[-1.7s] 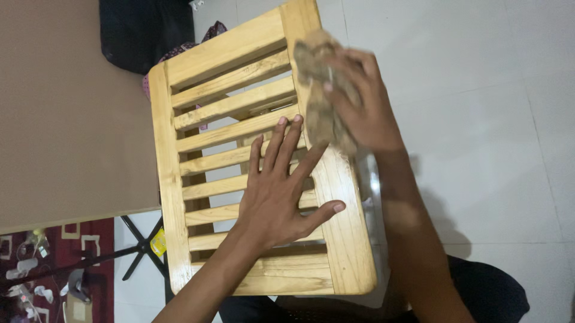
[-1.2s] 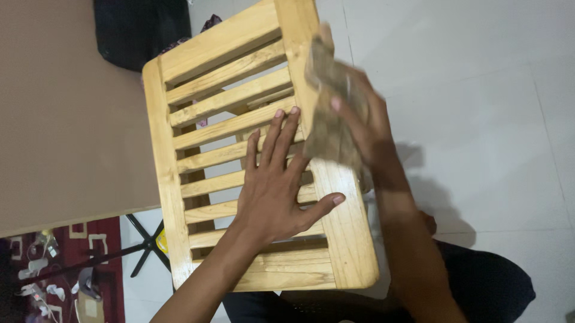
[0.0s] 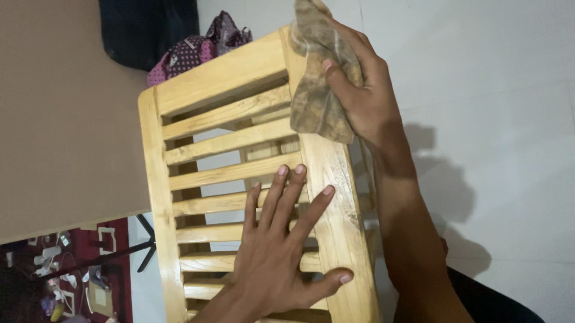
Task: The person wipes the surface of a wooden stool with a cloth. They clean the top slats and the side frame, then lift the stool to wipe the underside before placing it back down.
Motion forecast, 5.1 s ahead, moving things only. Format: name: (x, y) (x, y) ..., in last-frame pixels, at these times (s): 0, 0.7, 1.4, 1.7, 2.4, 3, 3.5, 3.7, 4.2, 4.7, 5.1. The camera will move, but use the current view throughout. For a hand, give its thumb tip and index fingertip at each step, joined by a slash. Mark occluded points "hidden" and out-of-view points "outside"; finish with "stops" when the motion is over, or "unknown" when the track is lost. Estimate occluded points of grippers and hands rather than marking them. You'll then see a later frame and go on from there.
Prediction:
brown striped cloth: (322, 81) (363, 270) outside outside (197, 319) (165, 300) (163, 234) (164, 204) (164, 133) (174, 140) (172, 203)
left hand: (349, 274)/(326, 189) (327, 237)/(321, 180) (299, 258)/(289, 228) (198, 271)/(188, 246) (156, 282)/(167, 236) (183, 282)/(171, 238) (164, 278)/(162, 241) (175, 280)/(180, 244) (217, 261)/(206, 248) (189, 284)/(202, 251) (192, 292)/(197, 270)
right hand: (326, 63)/(323, 19) (361, 270)/(369, 219) outside outside outside (175, 313)/(160, 281) (160, 225)/(165, 204) (157, 191)/(165, 179) (151, 121)/(161, 111) (160, 127)/(169, 120) (163, 192)/(178, 172)

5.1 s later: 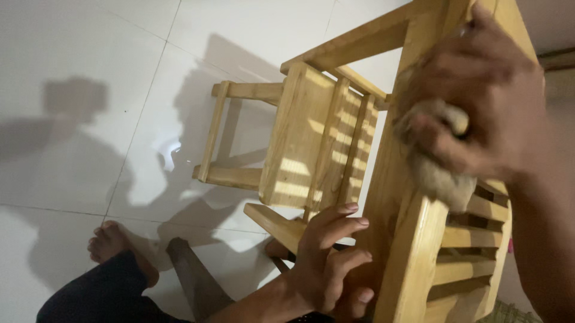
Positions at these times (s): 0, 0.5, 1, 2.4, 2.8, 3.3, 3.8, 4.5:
brown striped cloth: (436, 148) (434, 240) (432, 182) (447, 138) (470, 221) (457, 300) (482, 321) (469, 300)
left hand: (370, 286)/(363, 252) (347, 271)/(336, 259) outside/(404, 294) outside/(392, 280) outside/(379, 267) outside/(430, 290) (465, 265)/(482, 214) (463, 262)/(479, 215)
right hand: (416, 119)/(414, 100) (378, 306)/(364, 280) (403, 168)/(398, 128) (421, 146)/(415, 90) (418, 259)/(421, 205) outside/(424, 297) outside/(464, 312) outside/(450, 296)

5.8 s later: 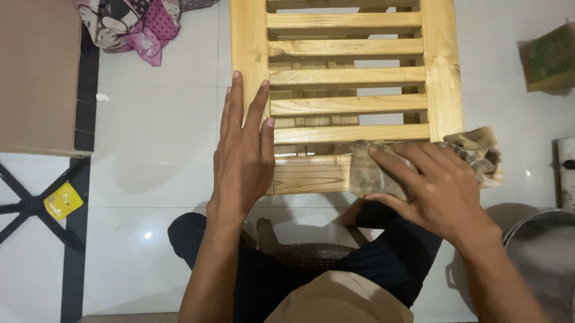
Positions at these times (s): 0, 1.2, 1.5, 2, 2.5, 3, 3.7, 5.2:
brown striped cloth: (418, 166) (386, 163) (437, 164) (427, 171) (392, 174) (356, 176) (407, 164) (393, 129)
right hand: (367, 197)/(373, 153) (355, 199)/(331, 166) (398, 194)/(386, 159) (377, 190)/(381, 152) (323, 199)/(326, 153) (288, 205)/(280, 159) (369, 193)/(361, 164) (427, 174)/(424, 107)

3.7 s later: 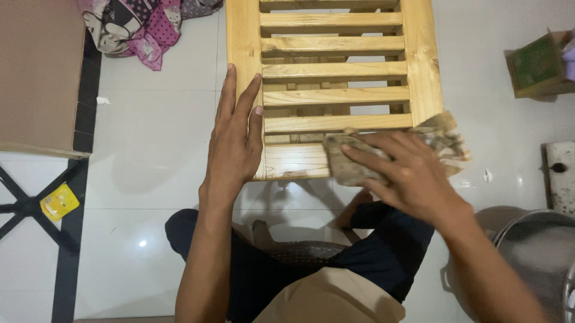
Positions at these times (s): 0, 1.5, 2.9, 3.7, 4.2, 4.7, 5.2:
brown striped cloth: (394, 153) (380, 120) (349, 107) (334, 107) (390, 113) (391, 113) (385, 110)
left hand: (257, 108)/(259, 77) (260, 110)/(259, 76) (260, 107)/(259, 74) (266, 109)/(247, 75) stops
right hand: (358, 182)/(350, 154) (412, 163)/(408, 99) (350, 140)/(336, 115) (326, 149)/(310, 111) (389, 148)/(382, 113) (385, 149)/(382, 112) (384, 147)/(381, 112)

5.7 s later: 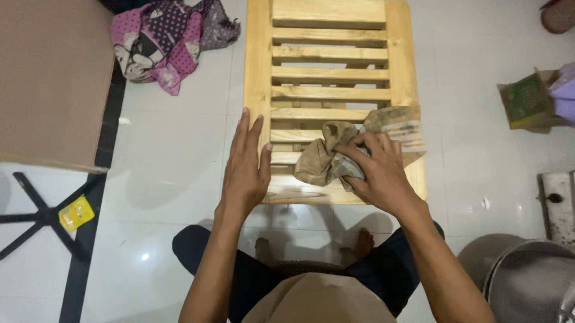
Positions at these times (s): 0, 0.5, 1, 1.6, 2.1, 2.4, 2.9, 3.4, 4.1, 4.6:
brown striped cloth: (355, 148) (309, 145) (324, 149) (349, 159) (326, 149) (338, 155) (330, 142) (324, 154) (318, 142) (341, 121)
left hand: (267, 145)/(259, 117) (259, 143)/(263, 121) (266, 145)/(264, 120) (271, 148)/(263, 121) (314, 166)/(296, 113) (309, 165)/(298, 126) (298, 106)/(293, 80) (309, 174)/(265, 94) (301, 163)/(292, 122) (312, 156)/(306, 135)
right hand: (342, 181)/(336, 149) (294, 172)/(293, 144) (319, 188)/(295, 159) (326, 196)/(322, 159) (363, 133)/(349, 114) (373, 151)/(377, 135) (349, 153)/(375, 134) (352, 170)/(377, 148) (358, 146)/(361, 123) (377, 131)/(382, 122)

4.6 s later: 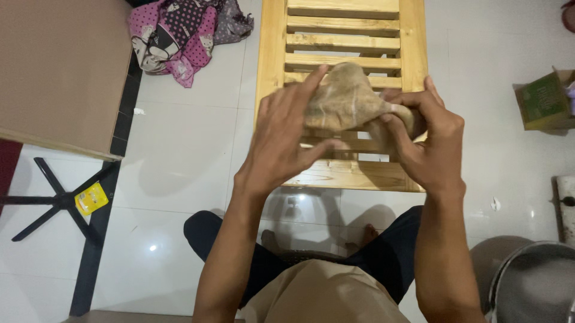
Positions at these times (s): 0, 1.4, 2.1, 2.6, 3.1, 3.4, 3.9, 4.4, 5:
brown striped cloth: (350, 103) (350, 131) (345, 143) (334, 160) (336, 159) (337, 155) (356, 167) (350, 126) (340, 133)
left hand: (321, 137)/(316, 117) (326, 129)/(312, 113) (302, 190)/(300, 164) (298, 158)/(285, 130) (295, 181)/(326, 151) (307, 171)/(326, 143) (338, 148)/(334, 152) (360, 112)/(353, 107) (340, 162)/(314, 114)
right hand: (385, 112)/(390, 103) (368, 165)/(369, 135) (383, 186)/(371, 167) (381, 144)/(388, 125) (375, 153)/(392, 151) (335, 190)/(336, 155) (384, 166)/(358, 152) (386, 135)/(372, 126) (362, 156)/(387, 113)

